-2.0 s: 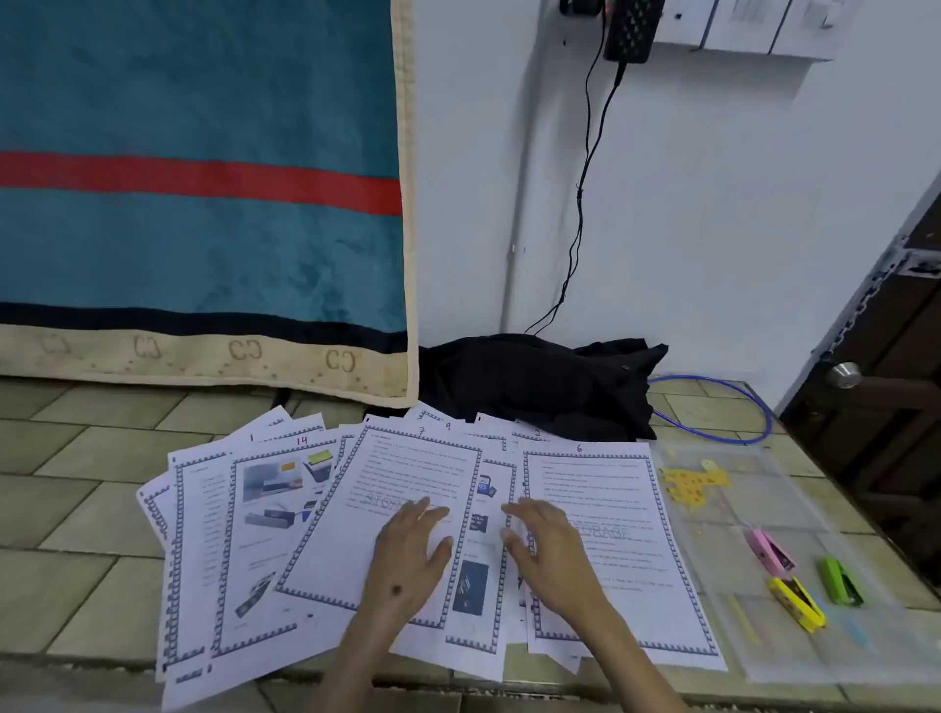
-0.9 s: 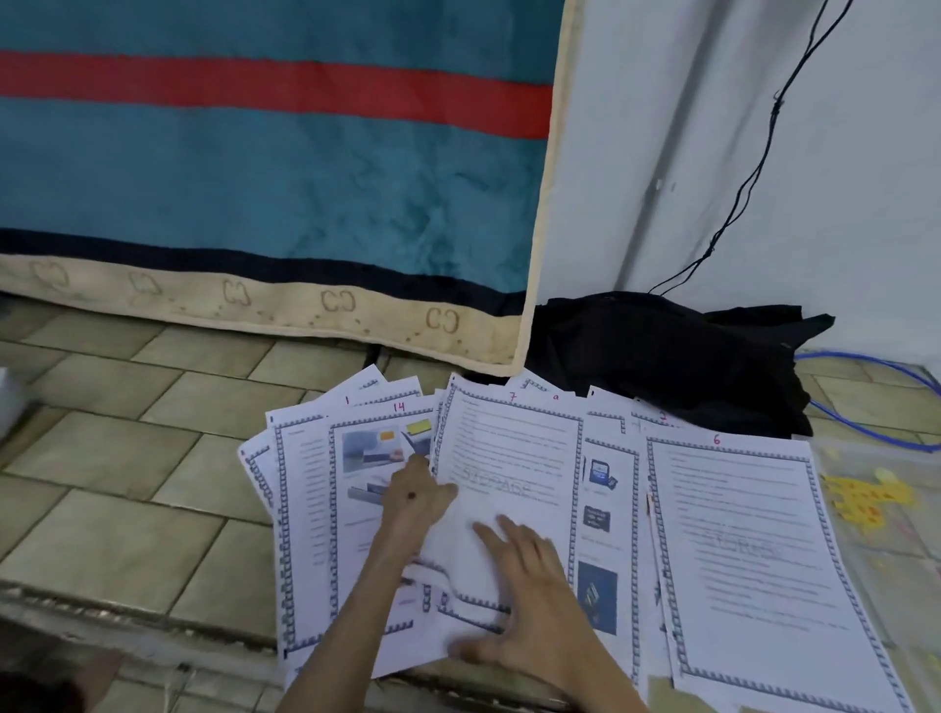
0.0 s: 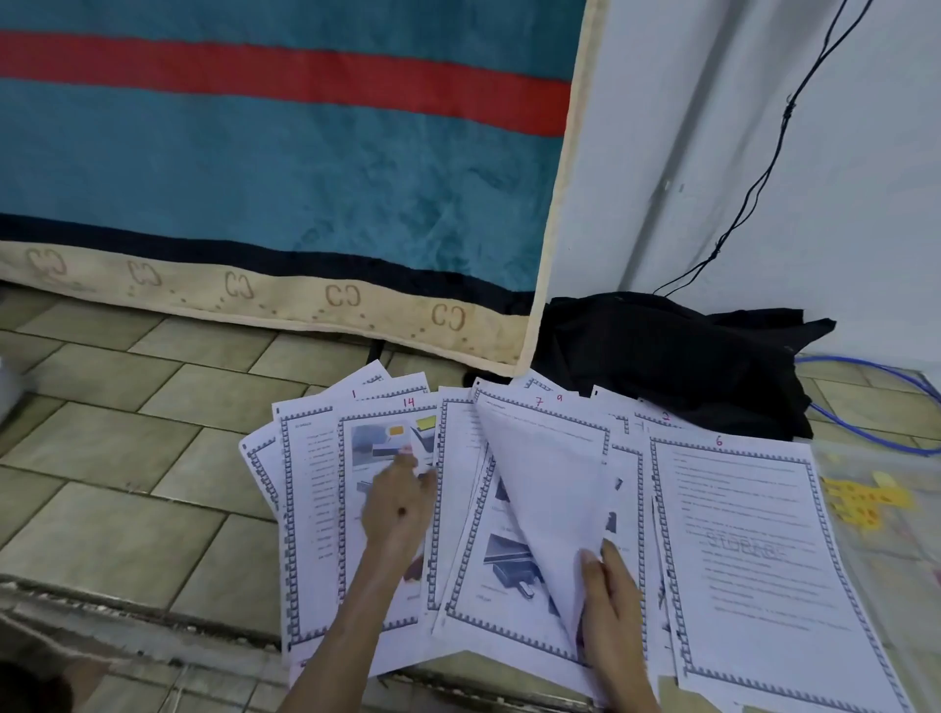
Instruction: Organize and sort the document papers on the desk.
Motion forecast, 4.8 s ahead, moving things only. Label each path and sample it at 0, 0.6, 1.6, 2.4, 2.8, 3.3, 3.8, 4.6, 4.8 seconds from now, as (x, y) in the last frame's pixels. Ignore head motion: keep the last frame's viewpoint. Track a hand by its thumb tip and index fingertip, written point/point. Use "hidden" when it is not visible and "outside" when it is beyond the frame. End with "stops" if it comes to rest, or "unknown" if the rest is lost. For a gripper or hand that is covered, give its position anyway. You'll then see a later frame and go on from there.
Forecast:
text sheet numbered 7: (550, 500) (608, 501) (524, 530) (430, 511) (463, 523) stops
sheet 8 with memory card pictures: (522, 547) (522, 547) (522, 547) (625, 490) (662, 545) (671, 546) stops
text sheet numbered 10: (456, 492) (405, 486) (429, 395) stops
text sheet numbered 1: (309, 507) (309, 507) (309, 507) (309, 507) (309, 507) (309, 507) (318, 484) (334, 449) (417, 378)
left hand: (427, 465)/(412, 461) (355, 470)/(349, 472) (443, 501)/(426, 476) (434, 495)/(397, 452) (444, 502)/(407, 456) (470, 499)/(428, 460) (348, 451)/(317, 435) (315, 356)/(315, 357) (400, 299)/(393, 287)
right hand: (584, 548)/(575, 522) (647, 561)/(636, 542) (544, 581)/(528, 568) (714, 492)/(709, 496) (740, 543)/(739, 516) (540, 520)/(546, 470) (501, 516)/(511, 465) (489, 515)/(496, 460) (489, 518)/(496, 459)

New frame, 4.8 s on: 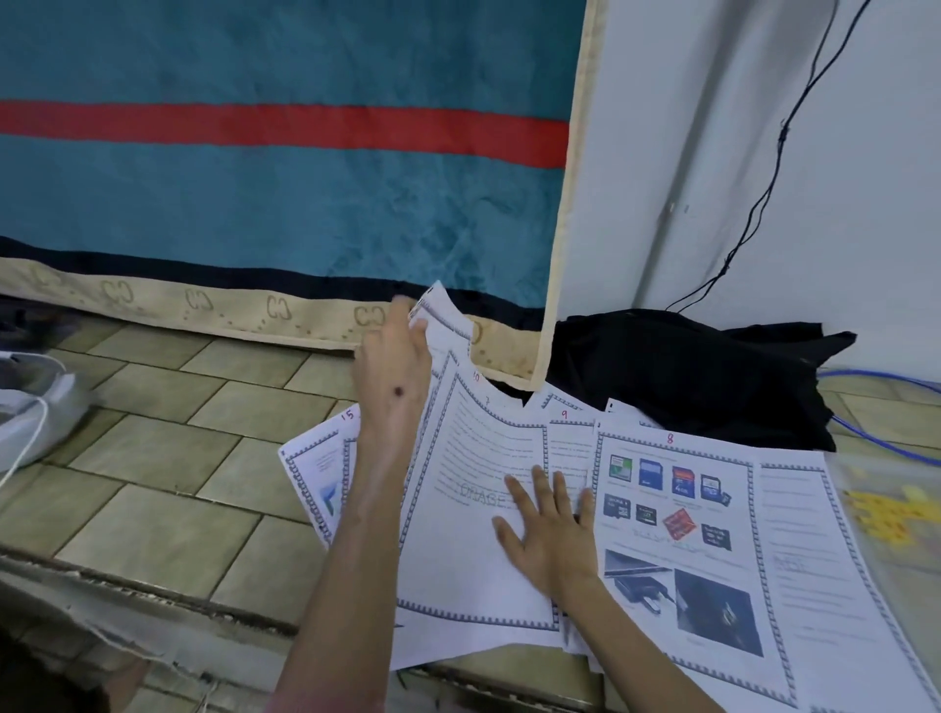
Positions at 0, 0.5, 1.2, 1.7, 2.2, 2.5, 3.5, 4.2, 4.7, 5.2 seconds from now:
text sheet numbered 7: (479, 506) (479, 506) (479, 506) (479, 506) (479, 506) (479, 506) (515, 501) (474, 509) (495, 510) (470, 520)
text sheet numbered 10: (448, 385) (448, 385) (448, 385) (448, 385) (448, 385) (448, 385) (425, 489) (425, 480) (473, 484) (435, 483)
text sheet numbered 1: (434, 382) (388, 278) (569, 536) (671, 547) (688, 550) stops
sheet 14 with flash drive pictures: (406, 620) (406, 620) (406, 620) (406, 620) (406, 620) (406, 620) (406, 620) (420, 504) (418, 523) (440, 507)
left hand: (419, 312)/(414, 302) (360, 71)/(386, 47) (509, 427)/(500, 426) (507, 469)/(481, 433) (472, 458)/(423, 430) (451, 454)/(408, 439) (386, 452)/(386, 461) (435, 429)/(457, 442) (384, 455)/(393, 456) (450, 440)/(465, 441)
right hand: (503, 519)/(512, 467) (503, 517)/(515, 471) (642, 519)/(625, 498) (723, 536)/(727, 515) (757, 540)/(770, 517) (758, 552)/(769, 522) (542, 500)/(510, 474) (424, 442)/(446, 482) (514, 480)/(509, 478) (459, 432)/(448, 460)

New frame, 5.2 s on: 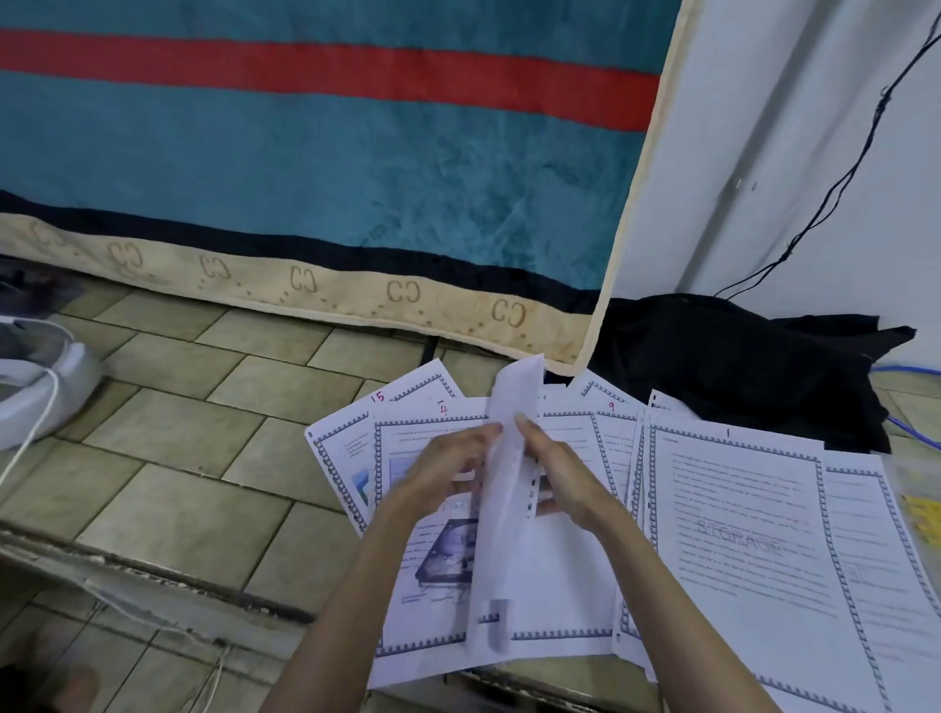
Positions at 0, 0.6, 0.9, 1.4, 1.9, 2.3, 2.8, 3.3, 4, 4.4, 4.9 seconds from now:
text sheet numbered 7: (559, 537) (561, 526) (574, 529) (585, 532) (582, 538) (582, 539) (577, 548) (578, 545) (590, 549) (592, 555) (589, 559)
text sheet numbered 10: (515, 492) (525, 494) (532, 498) (534, 497) (532, 496) (532, 494) (516, 382) stops
sheet 14 with flash drive pictures: (497, 507) (511, 525) (524, 525) (526, 525) (524, 523) (525, 522) hidden hidden hidden hidden hidden
sheet 11 with hard disk picture: (438, 529) (447, 523) (445, 528) (445, 522) (449, 522) (448, 521) (514, 530) (526, 521) (538, 530) (548, 542) (547, 549)
text sheet numbered 5: hidden hidden hidden hidden hidden hidden (425, 526) (425, 526) (476, 530) (492, 519) (492, 519)
sheet 15 with blue pictures: (350, 453) (350, 453) (350, 453) (350, 453) (350, 453) (350, 453) (350, 453) (350, 453) (350, 453) (414, 494) (416, 495)
left hand: (493, 431)/(507, 431) (399, 437)/(399, 439) (395, 443)/(403, 444) (376, 430)/(383, 430) (419, 462)/(380, 461) (409, 457)/(374, 449) (530, 447)/(533, 447) (412, 447)/(363, 437) (492, 455)/(502, 441) (382, 447)/(333, 437) (355, 438)/(321, 436)
right hand: (508, 424)/(493, 452) (517, 455)/(542, 476) (526, 462)/(524, 477) (528, 459)/(521, 465) (526, 462)/(519, 460) (528, 465)/(521, 462) (532, 470)/(525, 472) (523, 450)/(521, 462) (533, 436)/(520, 467) (528, 456)/(548, 457) (529, 461)/(532, 464)

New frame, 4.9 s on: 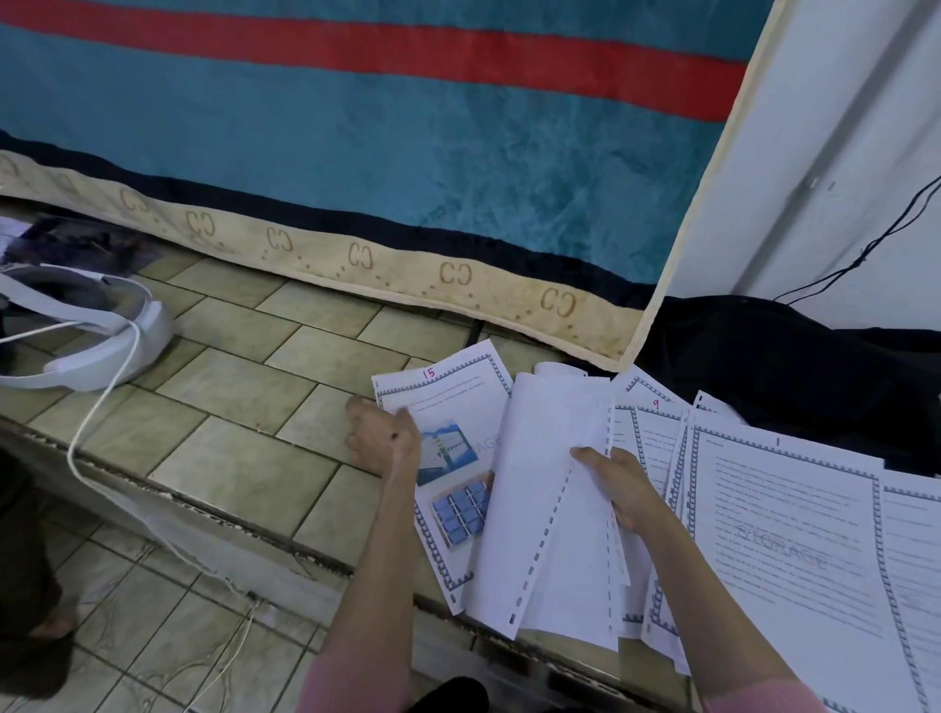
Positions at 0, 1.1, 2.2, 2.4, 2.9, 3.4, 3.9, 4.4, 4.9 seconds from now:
text sheet numbered 7: (626, 547) (557, 505) (482, 483) stops
sheet 8 with memory card pictures: hidden (655, 588) (703, 534) (734, 548) (748, 550) (886, 610) (877, 605) (747, 571) (728, 569)
text sheet numbered 10: (559, 370) (540, 376) stops
text sheet numbered 1: (787, 570) (787, 570) (861, 593) outside outside outside stops
sheet 11 with hard disk picture: (581, 537) (433, 452) hidden hidden hidden hidden hidden hidden hidden
sheet 15 with blue pictures: (456, 470) (578, 371) stops
sheet 9 with monitor picture: (660, 445) (660, 445) (660, 445) (660, 445) (660, 445) (660, 445) (659, 509) (616, 499) (616, 499)
left hand: (401, 410)/(369, 405) (534, 465)/(511, 414) (678, 472)/(653, 468) (678, 475)/(668, 477) (689, 444)/(681, 465) (682, 471)/(641, 430) (656, 471)/(581, 413) (692, 452)/(653, 429) (692, 465)/(667, 412)
right hand: (569, 448)/(571, 453) (642, 470)/(649, 447) outside outside outside (933, 544)/(907, 511) (893, 528)/(878, 491) (747, 535)/(718, 500) (770, 509)/(804, 467)

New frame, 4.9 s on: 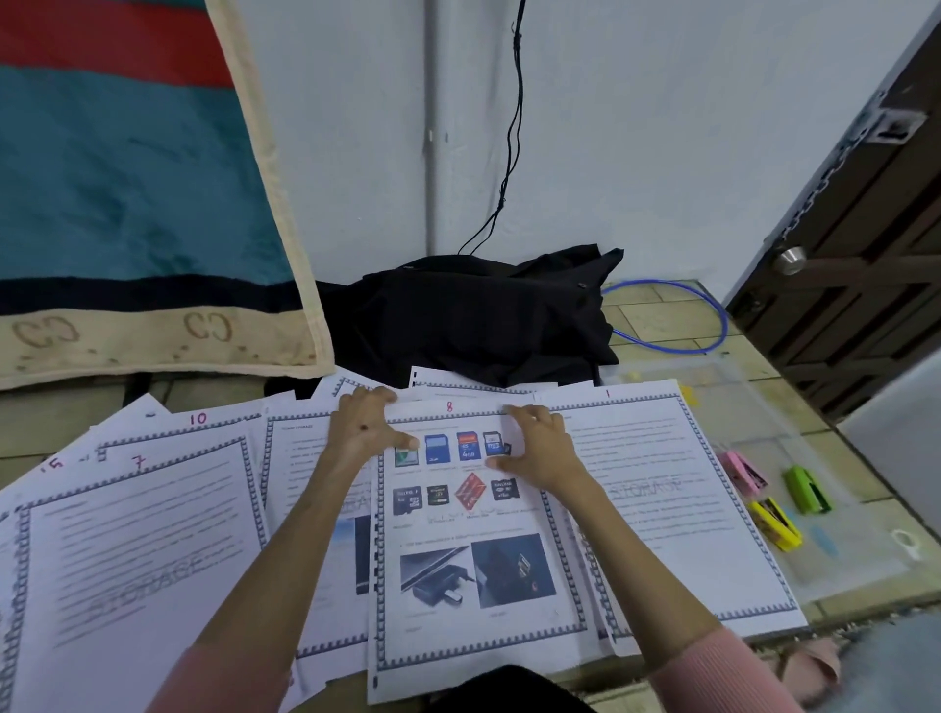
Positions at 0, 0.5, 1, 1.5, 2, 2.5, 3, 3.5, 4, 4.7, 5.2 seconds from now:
sheet 8 with memory card pictures: (470, 526) (470, 522) (463, 515) (449, 515) (445, 521) (448, 502) (451, 495) (447, 493) (444, 471) (451, 462) (451, 462)
sheet 9 with monitor picture: (326, 526) (326, 525) (330, 531) (333, 553) (335, 570) (333, 551) (336, 548) (330, 545) (337, 546) (322, 574) (322, 574)
sheet 13 with colourful card pictures: (346, 384) (346, 384) (346, 384) (346, 384) (346, 384) (377, 459) (391, 439) (386, 426) (357, 370) stops
text sheet numbered 6: (573, 537) (573, 537) (573, 537) (573, 537) (573, 537) (573, 537) (573, 537) (573, 537) (573, 537) (573, 537) (550, 473)
left hand: (417, 443)/(390, 396) (378, 396)/(367, 378) (397, 391)/(395, 389) (380, 389)/(393, 380) (335, 353)/(365, 357) (361, 392)/(341, 374) (395, 364)/(395, 362) (390, 355)/(397, 369) (433, 338)/(435, 320) (507, 430)/(489, 395) (478, 465)/(485, 469)
right hand: (486, 456)/(508, 403) (493, 460)/(508, 451) (483, 455)/(490, 437) (480, 480)/(484, 471) (492, 493)/(493, 484) (492, 481)/(491, 474) (495, 475)/(490, 470) (491, 478)/(485, 469) (462, 425)/(457, 408) (562, 433)/(576, 403) (604, 435)/(596, 407)

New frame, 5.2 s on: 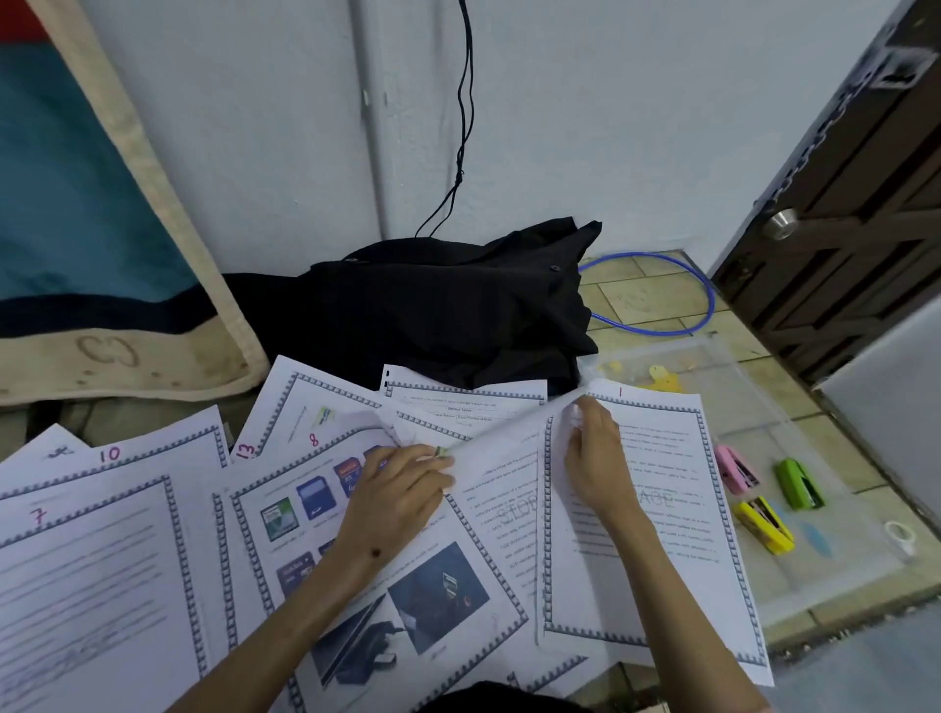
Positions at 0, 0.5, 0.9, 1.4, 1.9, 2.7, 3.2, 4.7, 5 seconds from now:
sheet 8 with memory card pictures: (375, 566) (375, 566) (312, 580) (407, 598) outside outside outside (221, 687) outside
text sheet numbered 10: (129, 459) (129, 459) (129, 459) (129, 459) (129, 459) (129, 459) (200, 563) (159, 456) (159, 456)
sheet 9 with monitor picture: (235, 581) (235, 581) (235, 581) (235, 581) (265, 561) (256, 696) outside hidden hidden
sheet 13 with colourful card pictures: (306, 412) (306, 412) (306, 412) (306, 412) (306, 412) (306, 412) (330, 480) (113, 667) (82, 667)
text sheet numbered 6: (515, 507) (478, 626) stops
left hand: (442, 484)/(451, 486) (312, 394)/(318, 358) (236, 559)/(195, 518) (222, 559)/(189, 543) (197, 516)/(205, 499) (274, 502)/(228, 460) (360, 478)/(349, 474) (99, 546)/(15, 509) (90, 545)/(68, 513)
right hand: (582, 438)/(573, 406) (429, 429)/(408, 401) (390, 504)/(435, 439) (541, 477)/(526, 458) (434, 538)/(442, 516) (451, 527)/(446, 499) (445, 540)/(453, 515) (421, 445)/(429, 454) (361, 470)/(357, 466)

